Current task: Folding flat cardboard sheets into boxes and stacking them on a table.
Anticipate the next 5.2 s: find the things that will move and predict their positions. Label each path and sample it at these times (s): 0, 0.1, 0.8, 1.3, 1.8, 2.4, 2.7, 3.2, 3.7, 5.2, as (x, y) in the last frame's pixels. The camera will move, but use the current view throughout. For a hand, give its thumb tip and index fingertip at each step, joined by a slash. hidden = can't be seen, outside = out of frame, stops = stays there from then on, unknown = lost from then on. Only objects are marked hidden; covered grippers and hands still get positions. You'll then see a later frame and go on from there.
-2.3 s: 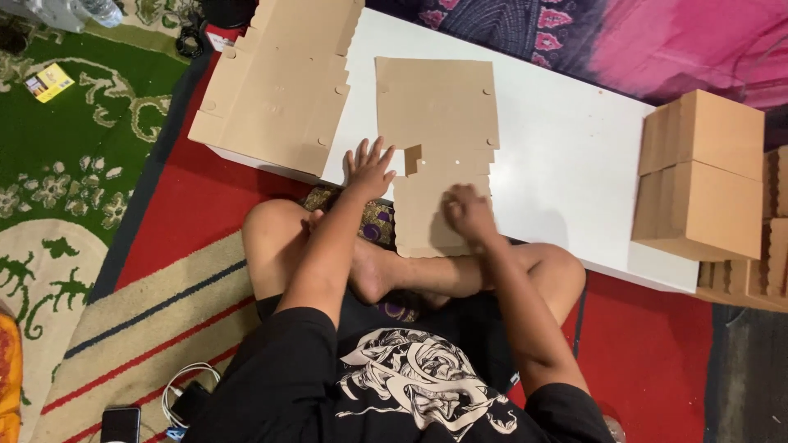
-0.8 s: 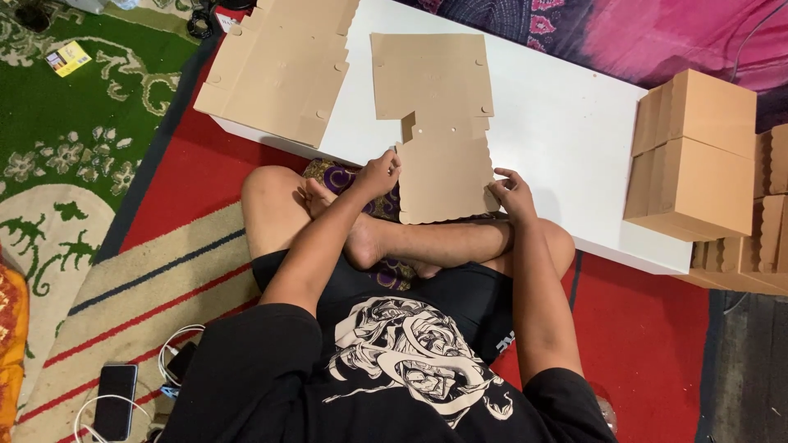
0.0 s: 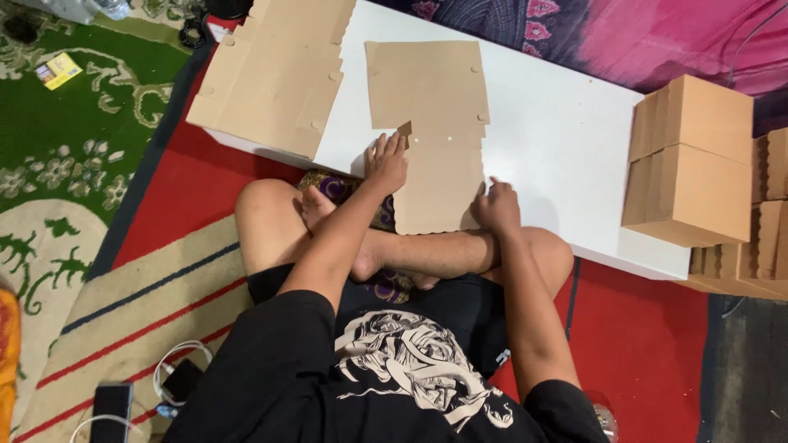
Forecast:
flat brown cardboard box blank: (432, 137) (430, 137) (430, 130) (433, 127) (426, 138) (414, 166) (420, 142) (425, 158) (431, 97) (411, 94)
left hand: (403, 158)/(402, 139) (399, 153)/(399, 137) (387, 134)/(377, 129) (383, 171)/(382, 165) (383, 189)/(383, 182) (355, 214)/(353, 198) (376, 204)/(369, 192) (380, 204)/(377, 194) (386, 176)/(377, 157) (384, 155)/(384, 135)
right hand: (482, 194)/(490, 180) (472, 204)/(478, 186) (478, 197)/(490, 176) (479, 196)/(491, 176) (491, 179)/(495, 179) (466, 157)/(466, 164) (472, 122)/(465, 107) (477, 137)/(484, 139) (498, 62)/(502, 50) (431, 180)/(439, 152)

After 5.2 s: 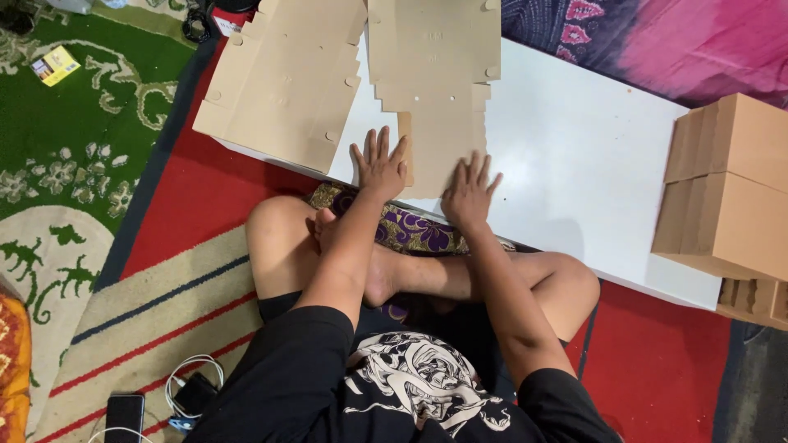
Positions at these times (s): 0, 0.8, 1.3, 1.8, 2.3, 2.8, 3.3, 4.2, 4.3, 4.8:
flat brown cardboard box blank: (435, 96) (467, 114) (470, 117) (454, 138) (453, 152) (443, 130) (415, 175) (417, 172) (417, 168) (414, 196)
left hand: (402, 162)/(404, 139) (412, 182)/(399, 146) (413, 188)/(400, 148) (405, 174)/(401, 150) (378, 127)/(379, 137) (384, 94)/(363, 83) (442, 282)/(458, 280) (372, 273)/(391, 225) (334, 266)/(361, 224) (452, 269)/(447, 264)
right hand: (451, 190)/(462, 159) (420, 195)/(427, 170) (430, 145)/(435, 118) (408, 229)/(409, 192) (455, 209)/(452, 191) (585, 191)/(569, 191) (500, 185)/(516, 170) (470, 177)/(492, 159) (470, 175)/(492, 157) (471, 179)/(481, 153)

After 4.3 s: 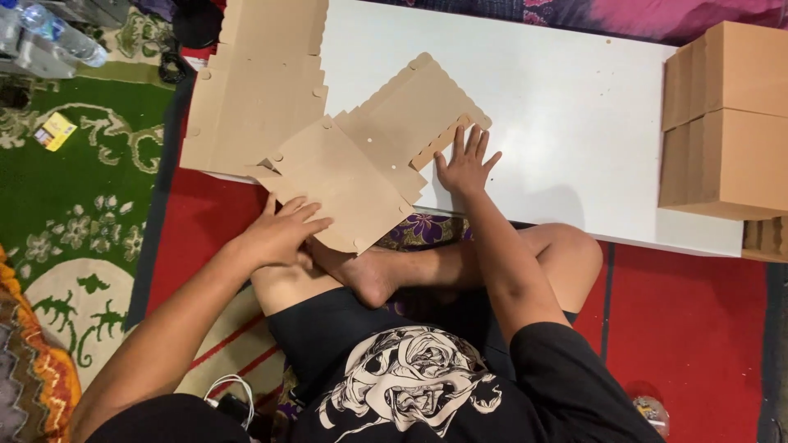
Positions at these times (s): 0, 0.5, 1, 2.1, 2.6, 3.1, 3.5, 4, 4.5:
flat brown cardboard box blank: (379, 155) (389, 181) (381, 187) (373, 185) stops
left hand: (307, 267)/(328, 221) (412, 254)/(412, 249) (416, 154)/(411, 126) (404, 156)/(400, 127) stops
right hand: (441, 151)/(461, 127) (443, 155)/(450, 125) (426, 151)/(431, 122) (426, 119)/(433, 93) (414, 169)/(417, 150) (429, 181)/(433, 175) (428, 175)/(428, 178) (421, 173)/(426, 173) (430, 183)/(427, 171)

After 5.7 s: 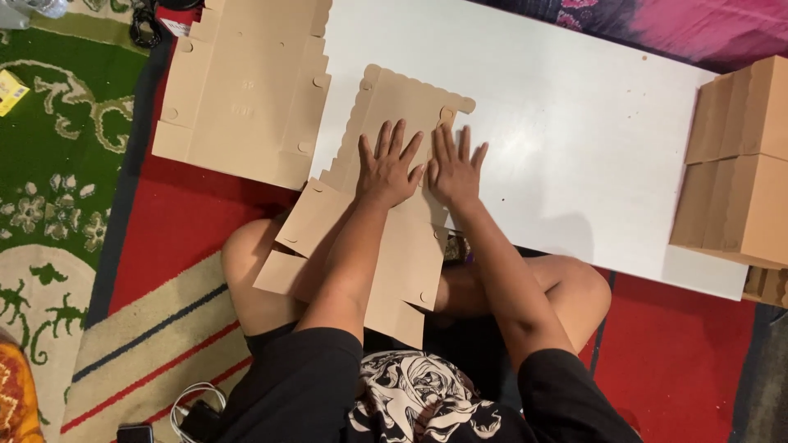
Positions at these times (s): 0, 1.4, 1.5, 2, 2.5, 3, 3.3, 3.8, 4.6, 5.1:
flat brown cardboard box blank: (382, 194) (385, 193) (388, 198) (391, 189) (393, 188) (398, 184) (392, 173) (394, 164) (394, 152) (396, 159)
left hand: (421, 166)/(420, 135) (423, 168)/(420, 135) (406, 158)/(402, 126) (373, 207)/(368, 188) (388, 223)/(377, 203) (389, 233)/(395, 204) (415, 207)/(402, 197) (432, 139)/(435, 114) (434, 147)/(445, 122) (310, 179)/(286, 178)
right hand: (435, 159)/(438, 130) (426, 188)/(438, 157) (429, 191)/(440, 159) (436, 178)/(440, 146) (442, 181)/(443, 144) (443, 189)/(446, 150) (443, 181)/(445, 144) (439, 153)/(447, 126) (443, 148)/(454, 120) (446, 151)/(457, 122)

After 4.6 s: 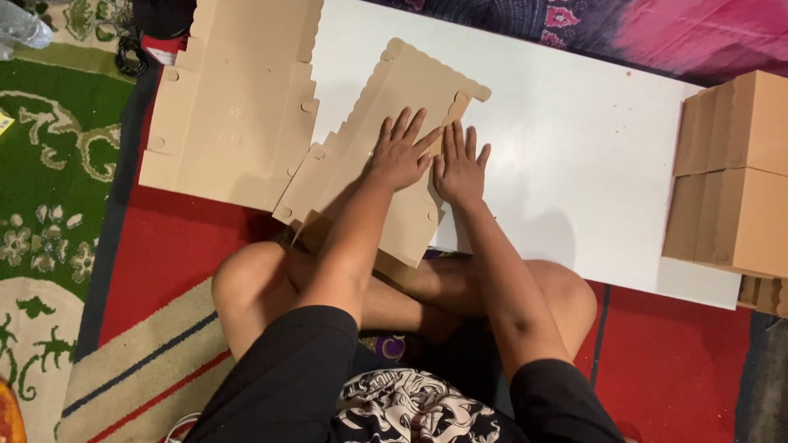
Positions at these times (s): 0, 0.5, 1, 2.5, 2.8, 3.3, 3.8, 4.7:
flat brown cardboard box blank: (389, 161) (391, 168) (395, 168) (394, 162) (395, 163) (392, 177) (379, 206) (374, 206)
left hand: (429, 155)/(439, 129) (304, 191)/(280, 191) (302, 184)/(296, 184) (304, 188)/(283, 174) (309, 179)/(299, 175) (313, 194)/(308, 194) (404, 167)/(405, 142) (404, 170)/(410, 143)
right hand: (439, 155)/(449, 127) (441, 158)/(452, 129) (444, 159)/(454, 129) (445, 157)/(457, 128) (445, 157)/(456, 129) (436, 167)/(444, 137) (425, 186)/(430, 152) (411, 198)/(423, 166)

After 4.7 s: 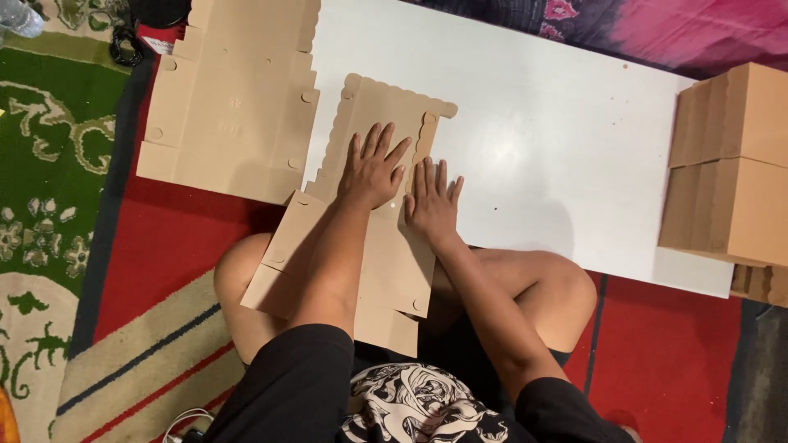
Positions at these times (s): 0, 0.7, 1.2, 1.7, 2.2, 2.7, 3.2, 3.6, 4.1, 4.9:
right hand: (409, 195)/(420, 164) (410, 201)/(420, 170) (418, 142)/(430, 114) (414, 172)/(423, 144) (415, 184)/(425, 156) (420, 142)/(431, 114) (414, 198)/(421, 168) (425, 140)/(434, 112) (418, 190)/(423, 162) (421, 177)/(426, 149)

